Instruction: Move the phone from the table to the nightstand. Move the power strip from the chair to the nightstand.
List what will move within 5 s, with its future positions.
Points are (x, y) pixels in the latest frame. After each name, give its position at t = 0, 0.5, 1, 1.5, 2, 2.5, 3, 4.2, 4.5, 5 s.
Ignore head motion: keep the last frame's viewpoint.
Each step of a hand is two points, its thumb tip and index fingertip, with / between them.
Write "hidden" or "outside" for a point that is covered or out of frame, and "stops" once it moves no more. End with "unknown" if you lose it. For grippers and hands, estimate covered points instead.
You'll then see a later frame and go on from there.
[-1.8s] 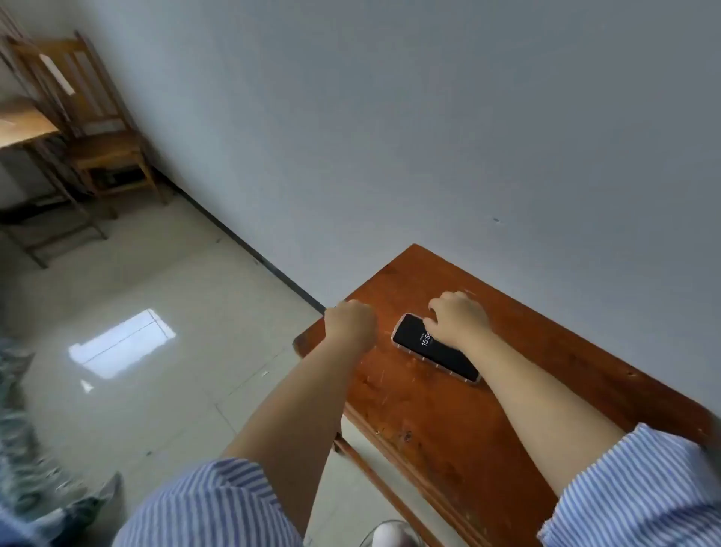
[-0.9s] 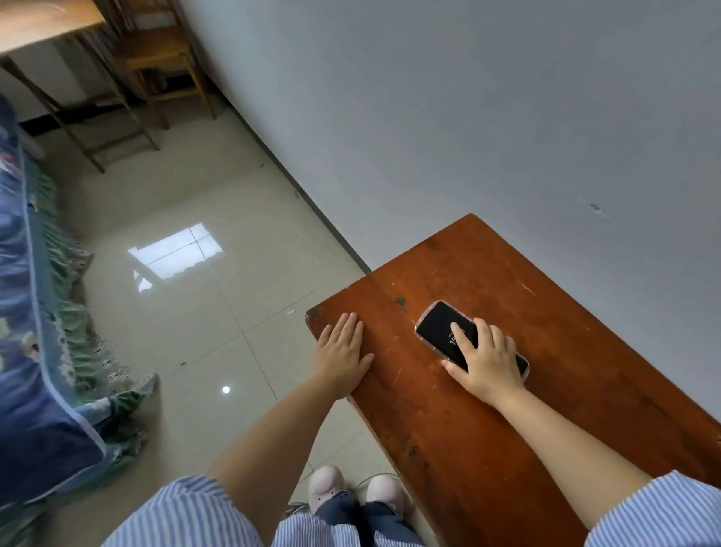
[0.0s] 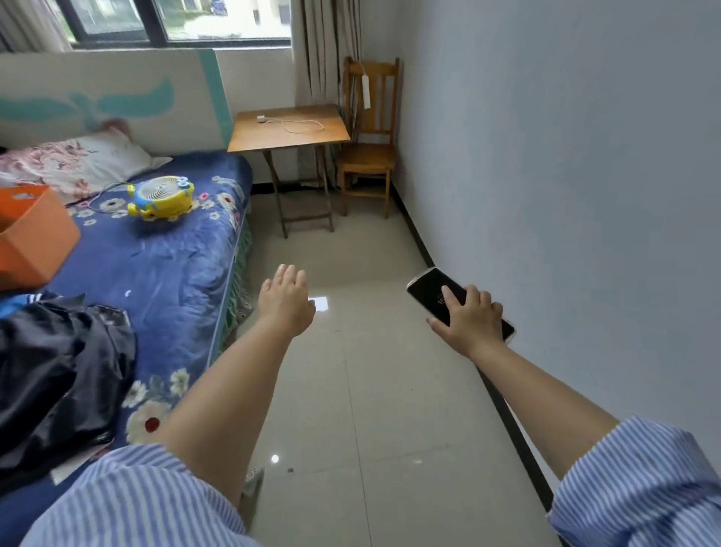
black smartphone in a clear case: (456, 306) (353, 162) (300, 102) (282, 82) (265, 94) (256, 126) (254, 137) (257, 128) stops
left hand: (309, 294)/(298, 264) (280, 171)/(270, 153) (244, 112)/(236, 99) (239, 91)/(233, 81) (234, 103)/(229, 99) (234, 134)/(231, 134) (241, 149)/(235, 147) (325, 83)/(325, 75) (341, 74)/(340, 68) (354, 68)/(352, 66)
right hand: (429, 315)/(446, 283) (335, 172)/(348, 156) (287, 109)/(297, 100) (272, 87)/(280, 81) (257, 99)/(263, 98) (249, 130)/(255, 128) (248, 142)/(253, 137) (339, 76)/(340, 75) (361, 66)/(362, 66) (373, 59)/(374, 60)

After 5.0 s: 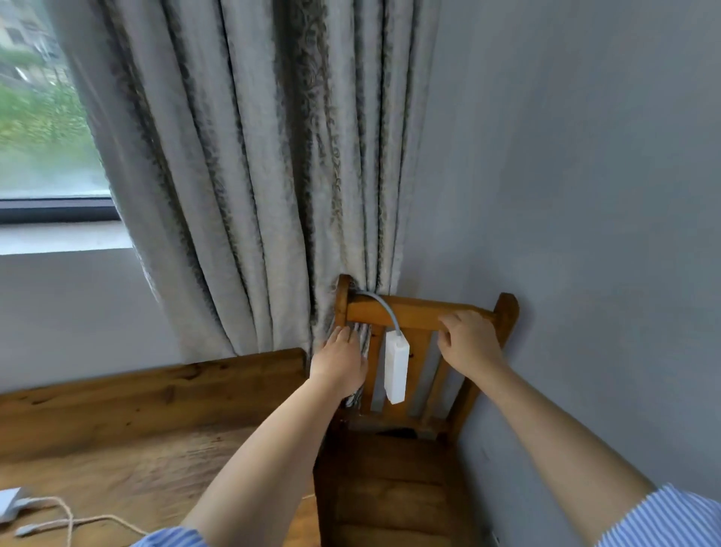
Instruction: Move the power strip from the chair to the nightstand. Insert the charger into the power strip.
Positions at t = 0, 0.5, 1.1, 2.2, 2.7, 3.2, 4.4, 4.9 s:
white power strip with blue sockets: (395, 367) (398, 366) (369, 368) (164, 499) (148, 457) (170, 460) (147, 448) (147, 448)
white charger adapter: (8, 504) (8, 504) (8, 504) (8, 504) (8, 504) (8, 504) (8, 504) outside
left hand: (363, 352)/(354, 325) (392, 312)/(394, 331) (365, 290)/(366, 303) (198, 431)/(192, 436) (199, 435)/(213, 422) (174, 485)/(166, 452) outside outside
right hand: (441, 330)/(441, 319) (427, 313)/(421, 300) (428, 313)/(420, 297) (251, 405)/(263, 418) (265, 441)/(274, 457) (293, 443)/(275, 424) (153, 488)/(141, 484) (11, 505)/outside

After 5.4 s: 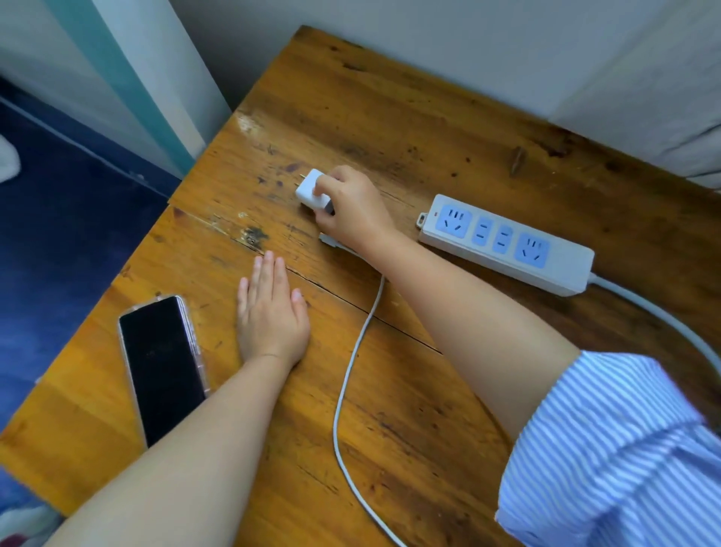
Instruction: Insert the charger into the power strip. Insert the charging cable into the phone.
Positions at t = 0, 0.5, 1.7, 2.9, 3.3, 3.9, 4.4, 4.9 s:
black smartphone in a clear case: (163, 368) (163, 368) (163, 368) (163, 368) (163, 368) (145, 398) (155, 386) (170, 384)
white charger adapter: (315, 189) (484, 211) (516, 222) (517, 223) (509, 231) (512, 251) stops
white charging cable: (344, 412) (344, 412) (344, 412) (344, 412) (344, 412) (412, 386) (426, 405) (444, 406)
left hand: (291, 282)/(272, 249) (340, 286)/(320, 247) (420, 289)/(384, 257) (418, 287)/(382, 255) (399, 289)/(377, 255) (154, 402)/(172, 341) (208, 354)/(130, 330) (195, 355)/(139, 347)
right hand: (322, 203)/(322, 192) (488, 228)/(484, 210) (509, 230)/(495, 220) (487, 241)/(479, 220) (494, 240)/(483, 229) (347, 292)/(347, 280) (365, 350)/(352, 325) (373, 379)/(362, 349)

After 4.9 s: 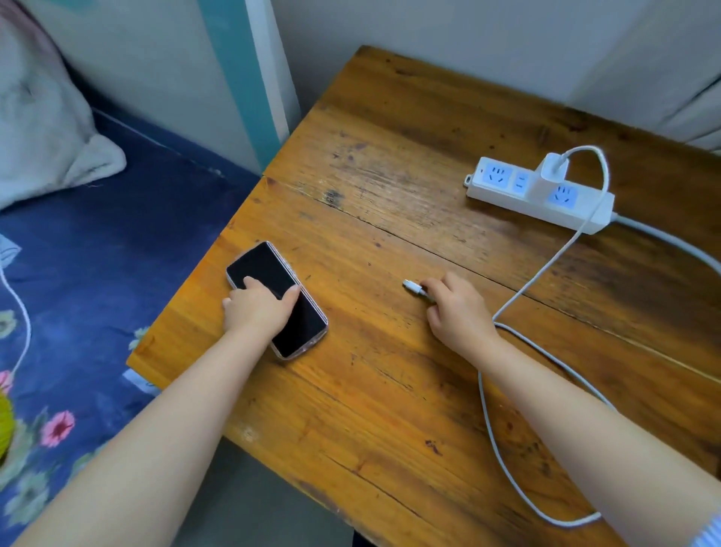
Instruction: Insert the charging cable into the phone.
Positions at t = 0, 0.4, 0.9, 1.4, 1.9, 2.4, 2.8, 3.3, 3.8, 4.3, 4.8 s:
black smartphone in a clear case: (277, 300) (279, 298) (319, 300) (364, 299) (364, 304) (363, 305) (356, 309) (349, 300) (335, 257) (326, 247) (326, 246)
white charging cable: (496, 325) (497, 331) (520, 330) (529, 386) (508, 369) (505, 386) (514, 341) (511, 349) (497, 338) stops
left hand: (290, 286)/(243, 283) (285, 326)/(329, 281) (348, 331)/(354, 257) (365, 339)/(368, 265) (355, 355)/(362, 280) (358, 358)/(367, 283) (354, 372)/(365, 296) (350, 350)/(370, 285) (355, 294)/(382, 238) (346, 278)/(375, 228) (364, 326)/(352, 288)
right hand: (437, 299)/(425, 279) (443, 313)/(433, 297) (443, 295)/(433, 294) (446, 282)/(439, 284) (422, 286)/(424, 300) (420, 290)/(426, 308) (419, 300)/(419, 323) (413, 303)/(411, 320) (439, 299)/(434, 304) (432, 290)/(429, 289) (445, 319)/(437, 296)

